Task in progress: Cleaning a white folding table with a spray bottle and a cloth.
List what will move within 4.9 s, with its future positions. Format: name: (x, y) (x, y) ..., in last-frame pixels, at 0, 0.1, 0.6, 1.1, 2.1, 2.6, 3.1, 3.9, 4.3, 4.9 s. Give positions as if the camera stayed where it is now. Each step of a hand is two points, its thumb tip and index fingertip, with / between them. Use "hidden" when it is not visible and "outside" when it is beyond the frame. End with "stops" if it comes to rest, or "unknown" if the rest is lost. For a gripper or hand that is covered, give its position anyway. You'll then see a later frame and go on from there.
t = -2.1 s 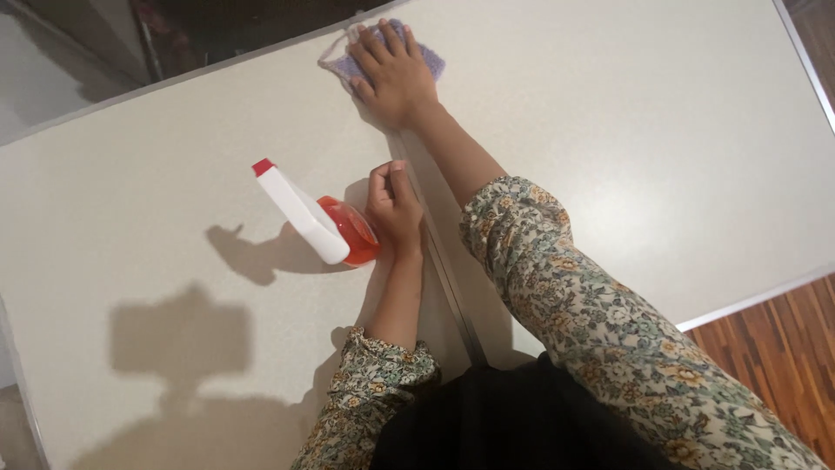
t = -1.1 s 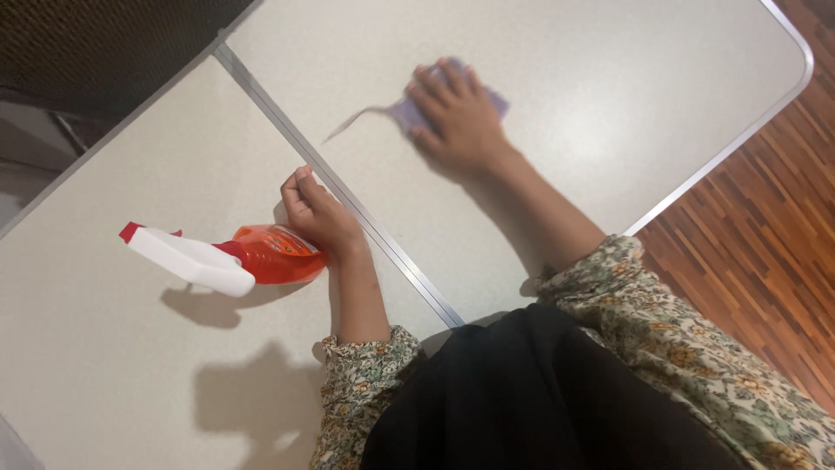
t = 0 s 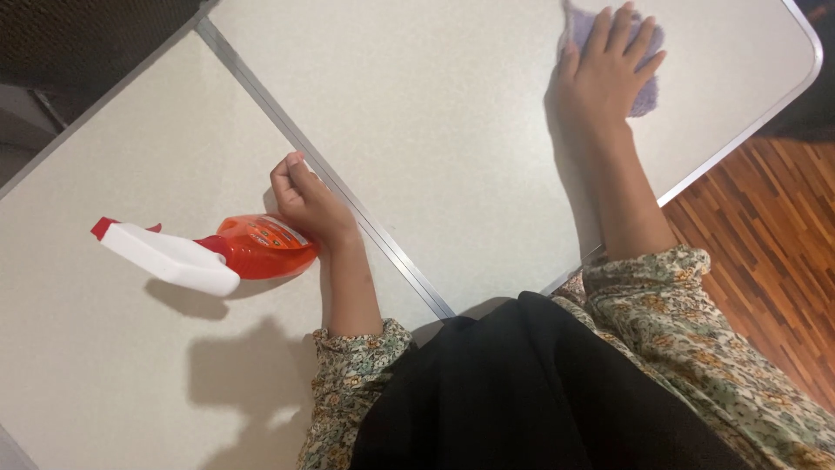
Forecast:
purple cloth: (613, 61) (593, 70) (480, 147) (507, 169) (668, 66) (535, 126) (424, 222) (326, 119) (287, 77) (312, 2)
right hand: (571, 50)/(607, 12) (549, 63)/(582, 23) (438, 172)/(451, 120) (474, 209)/(463, 161) (620, 73)/(647, 27) (492, 155)/(500, 105) (410, 269)/(377, 239) (322, 169)/(286, 138) (278, 125)/(243, 85) (278, 37)/outside

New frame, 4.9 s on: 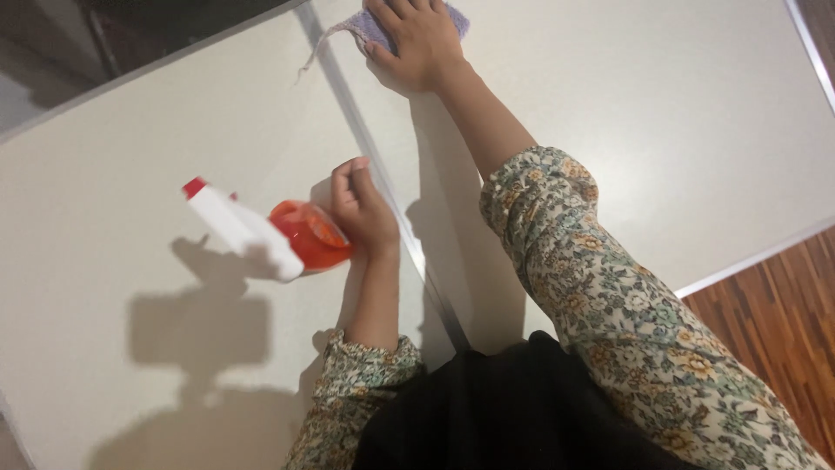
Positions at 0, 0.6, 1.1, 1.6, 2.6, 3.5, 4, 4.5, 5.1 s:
purple cloth: (408, 22) outside outside outside (445, 85) (606, 44) hidden hidden (506, 153)
right hand: (371, 45)/outside outside outside outside (406, 108)/(410, 60) (559, 56)/(577, 11) unknown

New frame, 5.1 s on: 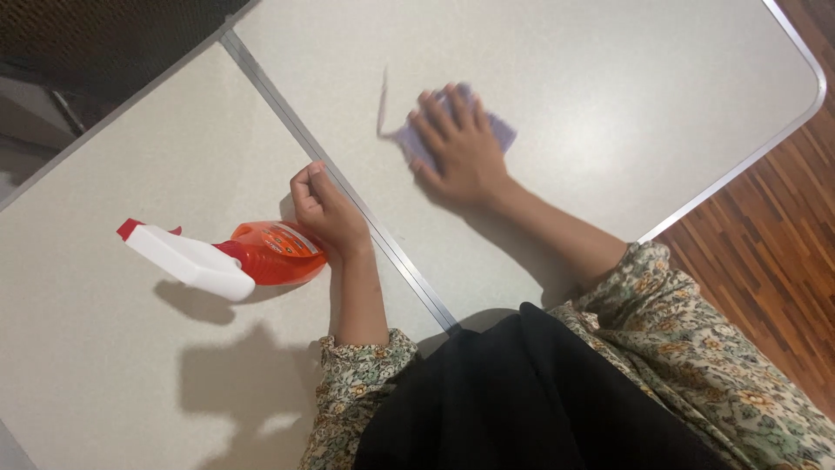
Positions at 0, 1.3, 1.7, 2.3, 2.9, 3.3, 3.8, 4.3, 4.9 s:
purple cloth: (455, 129) (635, 28) (643, 34) (530, 137) (509, 202) (615, 116) (663, 4) outside outside
left hand: (313, 168)/(324, 165) (304, 167)/(317, 165) (307, 169)/(318, 167) (315, 160)/(327, 162) (315, 165)/(325, 166) (315, 170)/(325, 167) (322, 176)/(328, 175) (321, 166)/(326, 166) (329, 161)/(334, 165)
right hand: (418, 164)/(417, 110) (592, 32)/outside (593, 38)/outside (482, 163)/(500, 107) (470, 237)/(464, 184) (568, 144)/(579, 87) (614, 25)/outside outside outside

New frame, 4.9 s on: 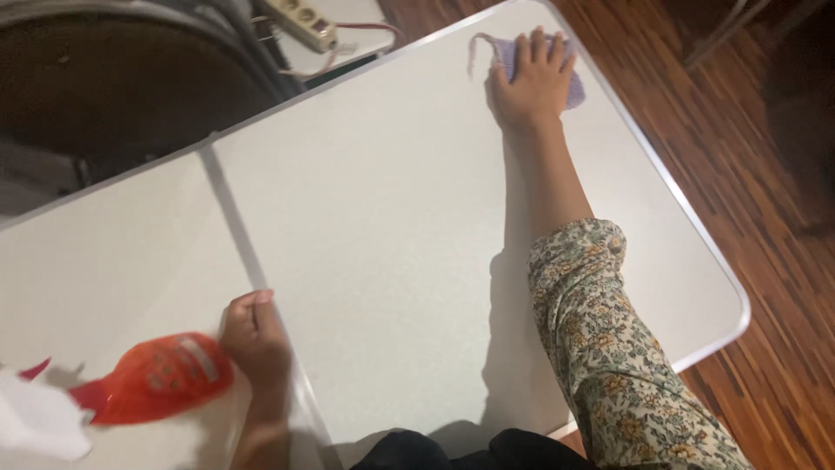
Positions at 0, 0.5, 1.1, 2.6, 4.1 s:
purple cloth: (538, 72) (420, 94) (266, 163) (283, 338) outside
left hand: (261, 295)/(267, 297) (261, 302)/(267, 302) (256, 304)/(263, 308) (338, 346)/(310, 312) outside
right hand: (498, 68)/(524, 33) (379, 97)/(402, 57) (225, 175)/(233, 135) (334, 297)/(337, 253) (311, 335)/(286, 329)

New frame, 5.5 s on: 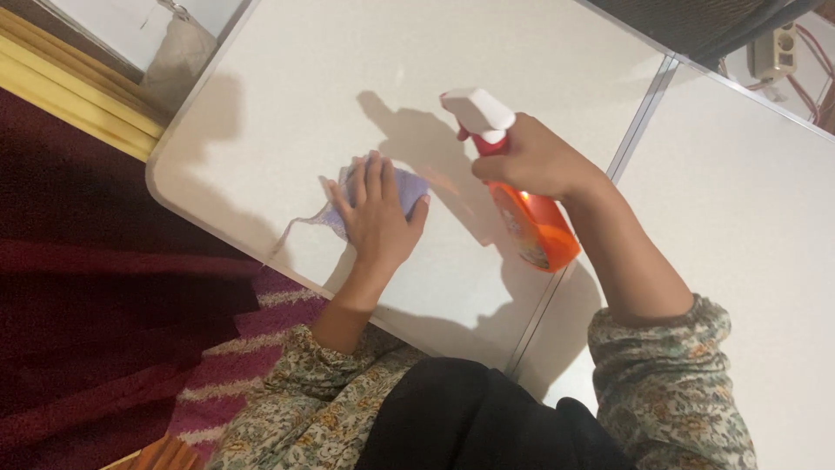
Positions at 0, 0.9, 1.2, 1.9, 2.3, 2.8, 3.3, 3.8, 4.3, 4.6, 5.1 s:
purple cloth: (373, 200) (358, 203) (361, 201) (363, 200) (362, 201) (362, 197) (316, 77) (398, 99) (525, 144) (580, 131) (570, 83)
orange spray bottle with white trigger head: (514, 191) (648, 143) (680, 183) (611, 277) (545, 233) (608, 196) (713, 251) (727, 249) (759, 238) stops
left hand: (423, 200)/(385, 161) (407, 193)/(357, 162) (408, 191)/(358, 161) (408, 191)/(359, 158) (409, 190)/(360, 158) (410, 207)/(384, 157) (350, 77)/(322, 35) (436, 89)/(406, 50) (565, 170)/(563, 123) (608, 158)/(622, 113) (601, 93)/(604, 49)
right hand: (478, 174)/(463, 143) (622, 93)/(617, 84) (652, 143)/(654, 134) (560, 265)/(544, 222) (488, 224)/(486, 197) (578, 179)/(598, 114) (706, 227)/(745, 203) (708, 231)/(826, 236) (609, 289)/(686, 329) (516, 258)/(571, 226) (521, 265)/(552, 222)

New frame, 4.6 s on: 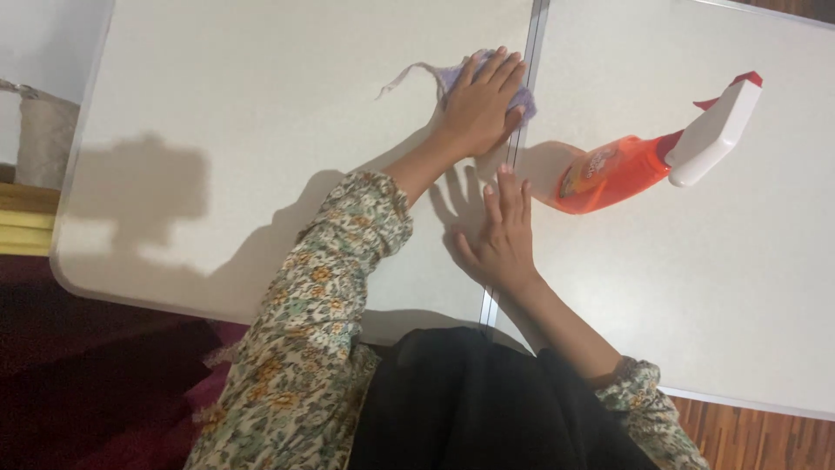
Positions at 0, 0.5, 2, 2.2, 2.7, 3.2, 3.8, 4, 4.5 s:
purple cloth: (487, 91) (468, 46) (213, 13) (208, 29) (218, 58) (207, 73) (177, 176) (170, 199) (221, 218)
left hand: (520, 110)/(520, 63) (499, 49)/(489, 5) outside outside (256, 26)/(192, 11) (256, 57)/(193, 29) (225, 159)/(161, 137) (216, 177)/(150, 161) (260, 191)/(189, 184)
right hand: (455, 231)/(489, 185) (461, 236)/(480, 186) (461, 231)/(482, 188) (464, 231)/(483, 185) (467, 216)/(484, 171) (469, 210)/(488, 166) (468, 207)/(489, 162) stops

